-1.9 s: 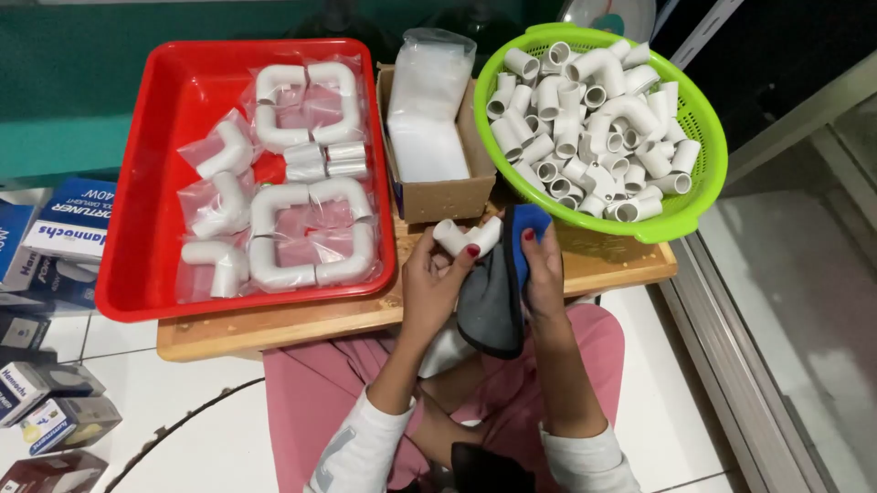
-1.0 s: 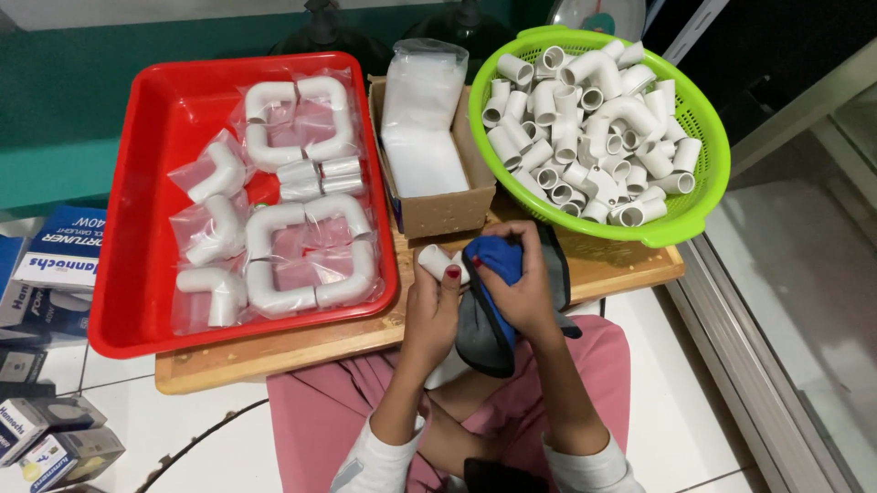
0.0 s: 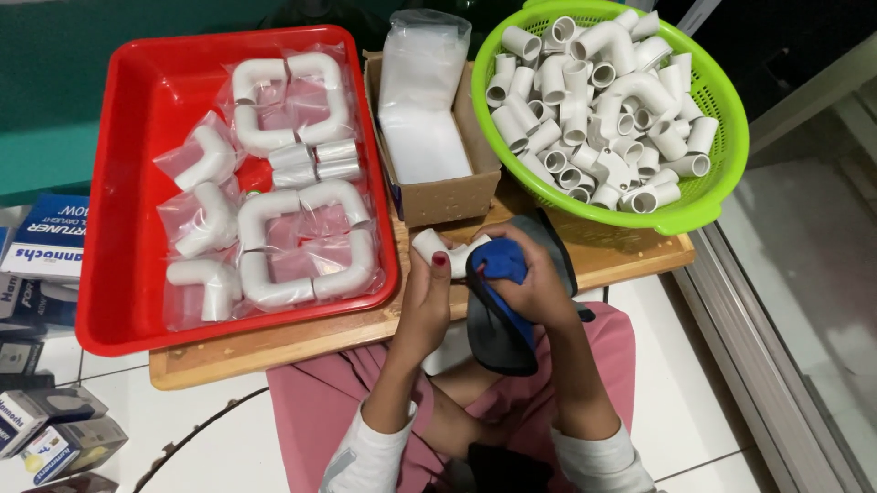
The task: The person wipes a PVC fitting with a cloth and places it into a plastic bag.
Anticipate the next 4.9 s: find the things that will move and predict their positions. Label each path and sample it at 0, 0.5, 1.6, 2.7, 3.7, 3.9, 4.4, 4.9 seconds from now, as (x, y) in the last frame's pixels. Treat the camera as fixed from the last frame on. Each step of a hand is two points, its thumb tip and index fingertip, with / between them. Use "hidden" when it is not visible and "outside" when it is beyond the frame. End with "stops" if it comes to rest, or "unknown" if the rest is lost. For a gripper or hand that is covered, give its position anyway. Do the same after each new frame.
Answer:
left hand: (435, 253)/(450, 244) (442, 255)/(456, 249) (449, 256)/(462, 246) stops
right hand: (480, 270)/(481, 239) (474, 278)/(480, 242) (489, 253)/(488, 241) (478, 278)/(489, 251) (474, 276)/(485, 244) (496, 255)/(493, 246) (486, 264)/(484, 247) (482, 281)/(485, 242)

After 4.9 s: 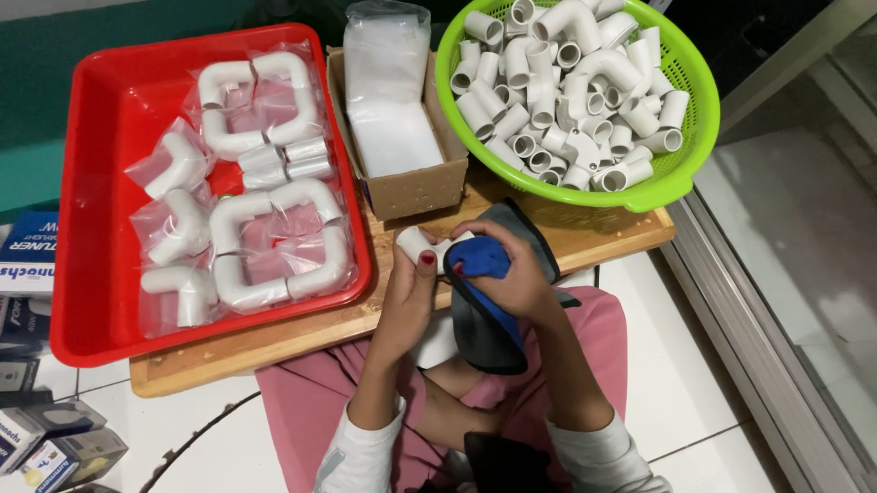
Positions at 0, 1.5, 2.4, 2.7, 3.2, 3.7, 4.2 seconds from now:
white PVC elbow fitting: (428, 251) (429, 252) (431, 254) (433, 254) (446, 258) (445, 267) (453, 265)
left hand: (422, 250)/(434, 242) (422, 249)/(438, 245) (429, 251)/(440, 246) (430, 251)/(440, 245) (451, 260)/(457, 245) (448, 271)/(443, 215) (482, 306)/(462, 230)
right hand: (455, 272)/(455, 233) (468, 254)/(463, 236) (470, 260)/(457, 234) (474, 258)/(468, 240) (481, 260)/(474, 238) (473, 253)/(476, 234) (474, 250)/(474, 227)

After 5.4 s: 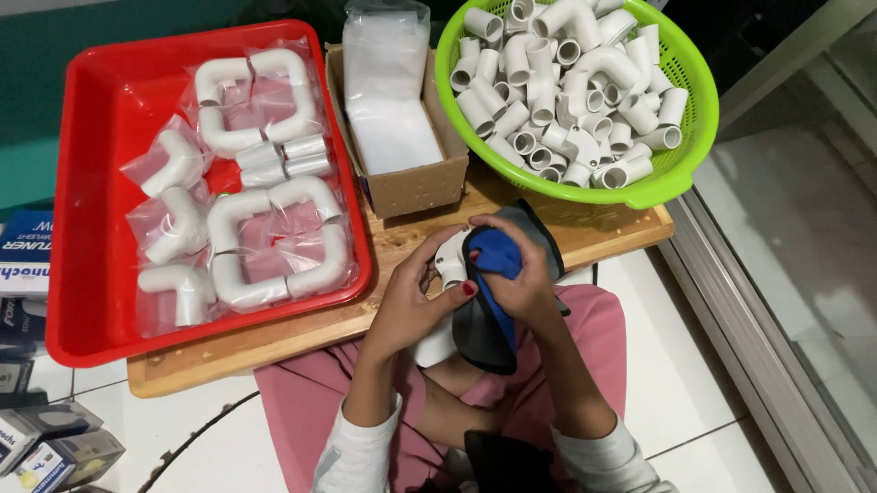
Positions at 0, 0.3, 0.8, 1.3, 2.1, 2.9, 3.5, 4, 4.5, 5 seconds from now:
left hand: (478, 290)/(462, 227) (483, 292)/(463, 229) (478, 285)/(463, 227) (477, 283)/(458, 224) (480, 283)/(461, 225) (485, 290)/(462, 229) (485, 293)/(460, 233) (487, 296)/(460, 235) (489, 305)/(466, 238) (489, 305)/(466, 238)
right hand: (466, 253)/(471, 223) (475, 234)/(473, 232) (474, 248)/(479, 224) (469, 252)/(474, 218) (480, 246)/(475, 223) (479, 248)/(486, 227) (473, 262)/(470, 225) (465, 261)/(468, 217) (479, 259)/(475, 226) (481, 258)/(474, 227)

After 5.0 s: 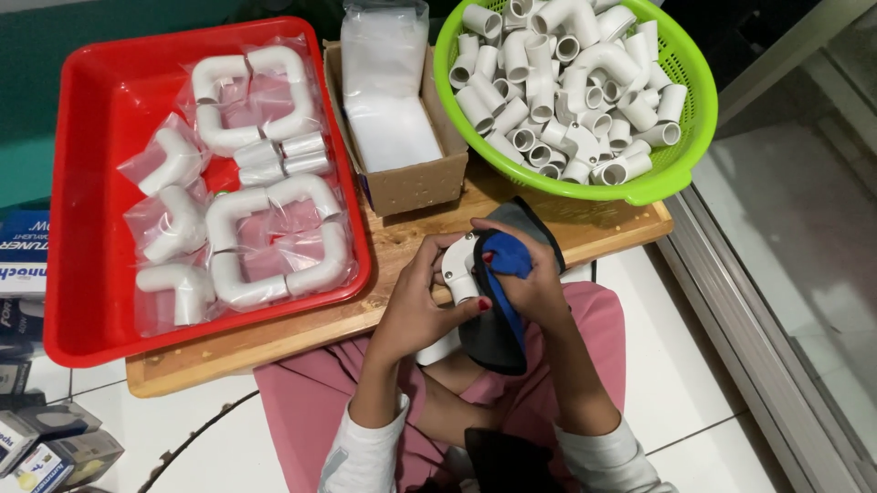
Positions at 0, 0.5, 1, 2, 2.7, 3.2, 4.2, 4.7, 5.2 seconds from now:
left hand: (491, 303)/(467, 235) (484, 296)/(459, 217) (465, 260)/(472, 248) (469, 263)/(471, 246) (462, 260)/(471, 246) (461, 261)/(470, 247) (460, 257)/(467, 245) (463, 260)/(467, 249) (471, 264)/(474, 250)
right hand: (481, 255)/(475, 224) (481, 255)/(483, 220) (480, 265)/(476, 235) (479, 249)/(486, 229) (475, 263)/(476, 239) (476, 267)/(479, 239) (477, 259)/(475, 236) (480, 252)/(486, 242) (493, 246)/(491, 246)

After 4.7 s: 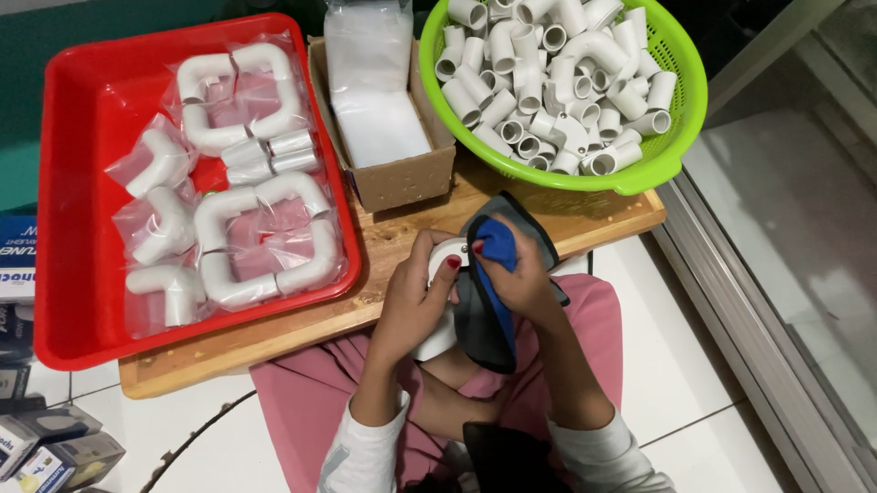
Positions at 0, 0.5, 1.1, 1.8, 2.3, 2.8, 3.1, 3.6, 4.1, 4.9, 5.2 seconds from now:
right hand: (474, 249)/(479, 238) (487, 242)/(485, 242) (482, 246)/(484, 240) (470, 265)/(478, 239) (469, 260)/(471, 236) (464, 267)/(472, 242) (486, 240)/(486, 254) (475, 267)/(472, 240) (470, 269)/(471, 237) (486, 241)/(485, 257) (471, 263)/(473, 247)

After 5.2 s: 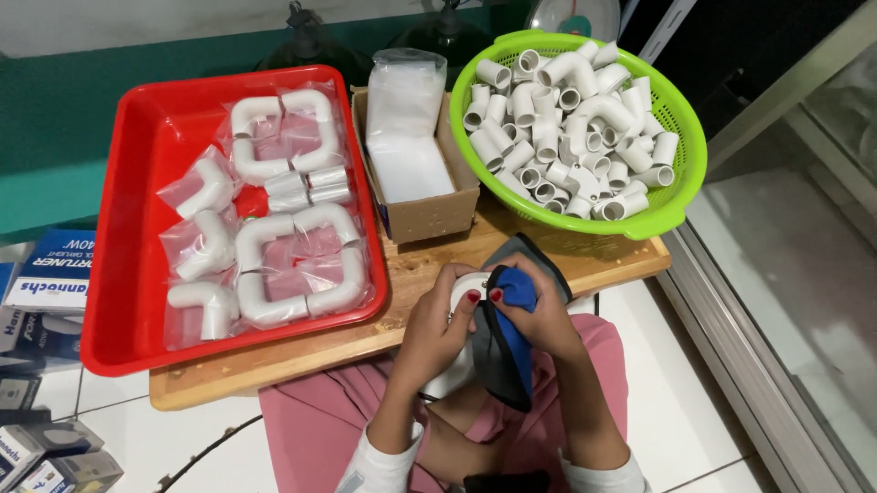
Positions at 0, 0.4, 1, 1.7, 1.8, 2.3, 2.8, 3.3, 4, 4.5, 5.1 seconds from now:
white PVC elbow fitting: (467, 288) (469, 285) (470, 287) (472, 290) (473, 289) (474, 290) (481, 287) (488, 284) (490, 287) (489, 296) (491, 299)
blue and gray cloth: (508, 323) (509, 323) (510, 324) (510, 323) (510, 323) (509, 320) (513, 323) (517, 324) (518, 322) (521, 326) (526, 326)
left hand: (477, 290)/(480, 278) (472, 286)/(477, 276) (476, 290)/(480, 280) (483, 290)/(484, 277) (484, 291)/(485, 276) (484, 295)/(485, 276) (481, 290)/(483, 289) (498, 300)/(481, 290) (495, 325)/(487, 296) (499, 329)/(485, 302) (497, 330)/(488, 303)
right hand: (488, 290)/(490, 276) (488, 298)/(488, 271) (486, 298)/(489, 270) (503, 277)/(506, 293) (503, 276)/(507, 294) (505, 271)/(508, 294) (508, 273)/(494, 265) (515, 276)/(488, 248) (496, 304)/(481, 256) (499, 283)/(486, 263) (501, 285)/(486, 268)

